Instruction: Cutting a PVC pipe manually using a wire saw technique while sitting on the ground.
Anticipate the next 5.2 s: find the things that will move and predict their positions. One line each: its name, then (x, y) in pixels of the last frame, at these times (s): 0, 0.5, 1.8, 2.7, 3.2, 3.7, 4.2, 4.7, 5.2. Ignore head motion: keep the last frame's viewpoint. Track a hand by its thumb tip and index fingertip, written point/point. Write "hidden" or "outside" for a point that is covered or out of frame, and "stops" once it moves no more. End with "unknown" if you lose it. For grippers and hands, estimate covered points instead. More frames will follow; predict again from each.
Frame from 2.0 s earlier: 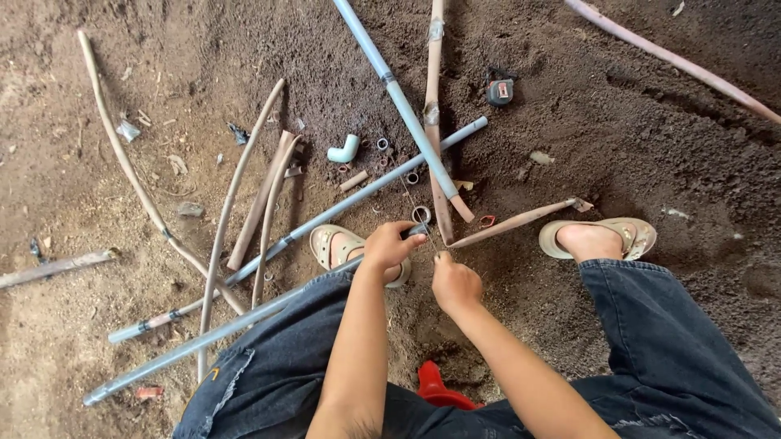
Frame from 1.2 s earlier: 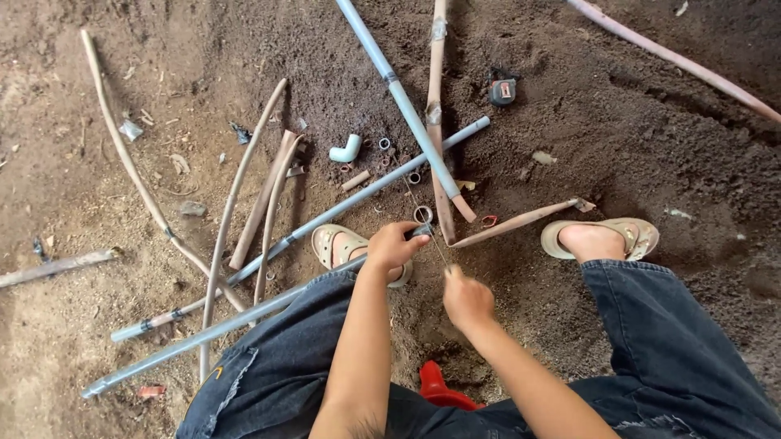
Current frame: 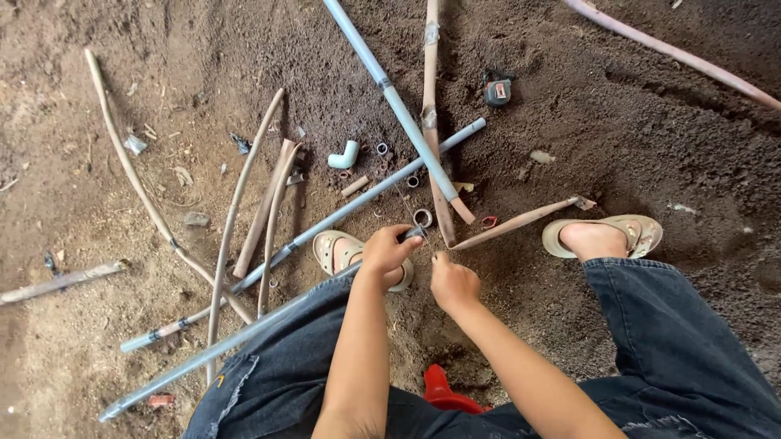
saw blade with black handle: (420, 224) (433, 251) (445, 273) (420, 226) (444, 272) (438, 264) (416, 227) (421, 234) (442, 271)
right hand: (433, 258)/(439, 260) (456, 291)/(455, 289) (469, 318)/(470, 312) (430, 259)/(435, 260) (467, 313)/(468, 309) (460, 309)/(463, 306) (429, 258)/(433, 257) (435, 268)/(439, 265) (462, 315)/(466, 310)

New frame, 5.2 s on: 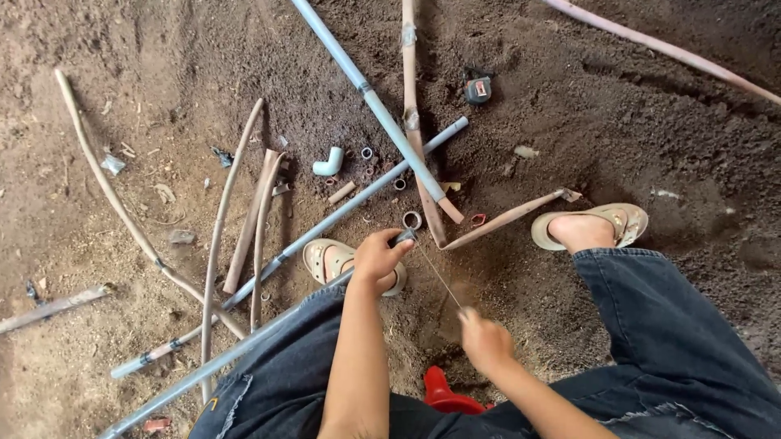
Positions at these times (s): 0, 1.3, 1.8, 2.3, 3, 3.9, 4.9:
long grey-blue PVC pipe: (254, 339) (257, 342) (259, 340) (262, 337) (260, 337) (183, 279) (183, 279)
saw blade with black handle: (438, 273) (481, 259) (469, 266) (463, 264) (446, 267) (458, 200) (426, 261)
left hand: (413, 244)/(406, 236) (397, 225)/(400, 242) (384, 217)/(394, 235) (395, 227)/(400, 236) (384, 222)/(388, 230) (465, 267)/(460, 259) (380, 216)/(380, 216)
right hand: (460, 317)/(465, 311) (495, 323)/(488, 323) (488, 326)/(479, 325) (484, 324)/(476, 324) (461, 332)/(446, 342) (455, 277)/(439, 282) (465, 331)/(455, 342)

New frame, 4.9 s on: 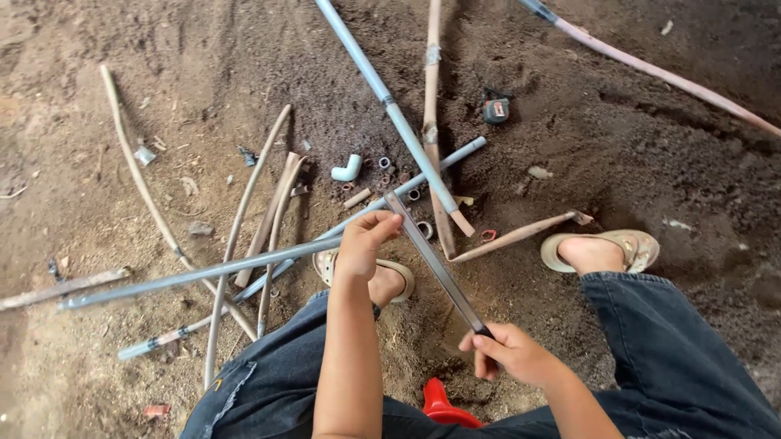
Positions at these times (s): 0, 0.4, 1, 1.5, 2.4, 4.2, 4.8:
saw blade with black handle: (439, 268) (453, 262) (463, 254) (489, 245) (515, 191) (650, 229) (644, 200)
left hand: (397, 221)/(398, 220) (371, 209)/(370, 198) (343, 204)/(348, 204) (350, 213)/(319, 189) (486, 247)/(487, 245) (555, 346)/(562, 339) (408, 236)/(416, 249)
right hand: (474, 340)/(463, 350) (483, 334)/(471, 347) (482, 326)/(468, 338) (489, 313)/(474, 318) (492, 261)/(476, 263) (598, 263)/(582, 263) (595, 259)/(578, 256)

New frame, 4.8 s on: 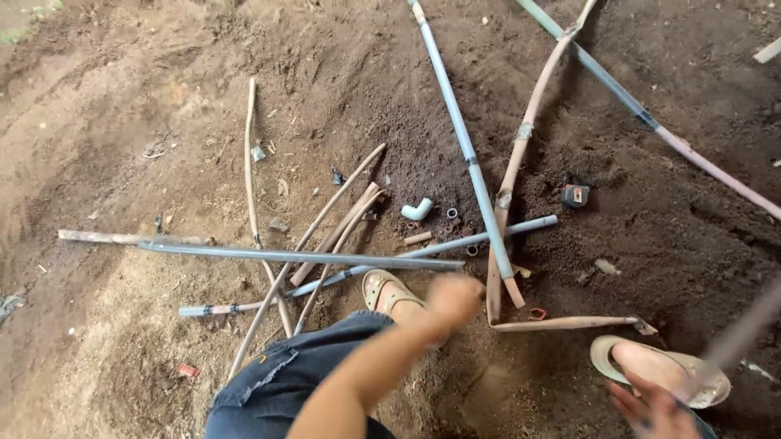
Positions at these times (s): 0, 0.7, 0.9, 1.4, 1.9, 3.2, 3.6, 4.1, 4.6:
long grey-blue PVC pipe: (301, 256) (301, 256) (301, 256) (301, 256) (301, 256) (301, 256) (301, 256) (280, 274) (312, 326)
saw blade with black handle: (736, 341) outside outside outside hidden hidden hidden hidden outside
left hand: (462, 297)/(466, 312) outside (591, 404)/(582, 389) (586, 408)/(588, 427) (601, 426)/(596, 430) (582, 398)/(593, 415) (407, 281)/(400, 268) (385, 288)/(382, 277) (411, 271)/(416, 247)
right hand: (663, 390)/(643, 381) (606, 331)/(618, 331) (713, 435)/(681, 432) (682, 383)/(656, 362) (646, 344)/(636, 320) (655, 352)/(643, 325) (659, 360)/(648, 332) (677, 371)/(646, 342) outside

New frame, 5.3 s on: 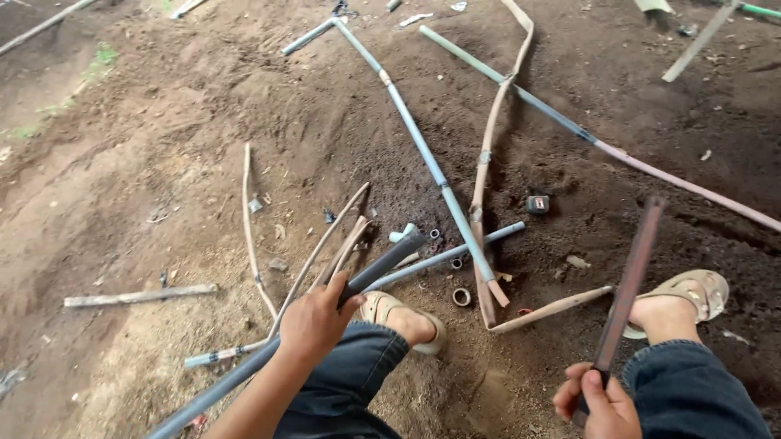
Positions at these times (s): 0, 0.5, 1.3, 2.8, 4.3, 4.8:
long grey-blue PVC pipe: (283, 340) (305, 357) (360, 309) (358, 303) (344, 302) (342, 304)
saw blade with black handle: (627, 293) (609, 307) (509, 275) (485, 306) (484, 350) (473, 305)
left hand: (363, 299)/(342, 277) (418, 304)/(407, 299) (465, 304)/(455, 291) (476, 316)/(455, 311) (470, 314)/(449, 311) (470, 313)/(449, 311)
right hand: (592, 374)/(570, 374) (582, 389)/(562, 390) (512, 342)/(499, 352) (495, 365)/(495, 370) (497, 402)/(502, 405) (484, 360)/(487, 371)

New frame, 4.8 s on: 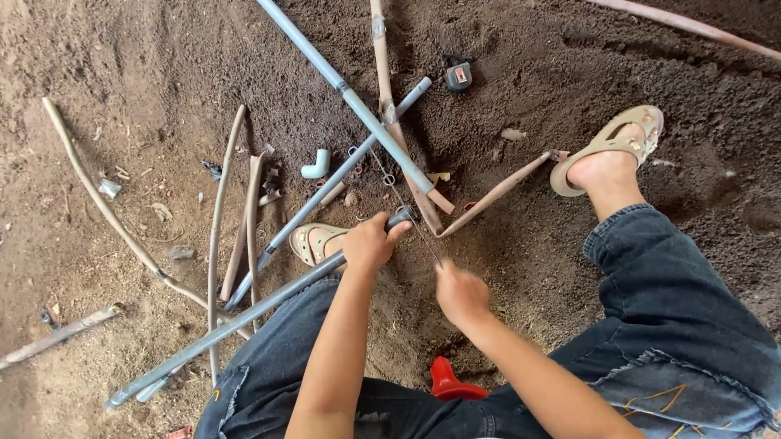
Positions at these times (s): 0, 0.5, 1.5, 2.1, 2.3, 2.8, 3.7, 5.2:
long grey-blue PVC pipe: (260, 307) (262, 310) (255, 313) (257, 314) (258, 313) (254, 318) (249, 319) (245, 321)
saw blade with black handle: (409, 213) (393, 194) (437, 258) (433, 258) (425, 241) (434, 259) (425, 239) (413, 217)
right hand: (436, 265)/(442, 270) (418, 237)/(422, 242) (462, 301)/(461, 296) (456, 294)/(458, 299) (446, 283)/(451, 286) (459, 298)/(460, 292) (450, 287)/(453, 290) (435, 269)/(443, 267)

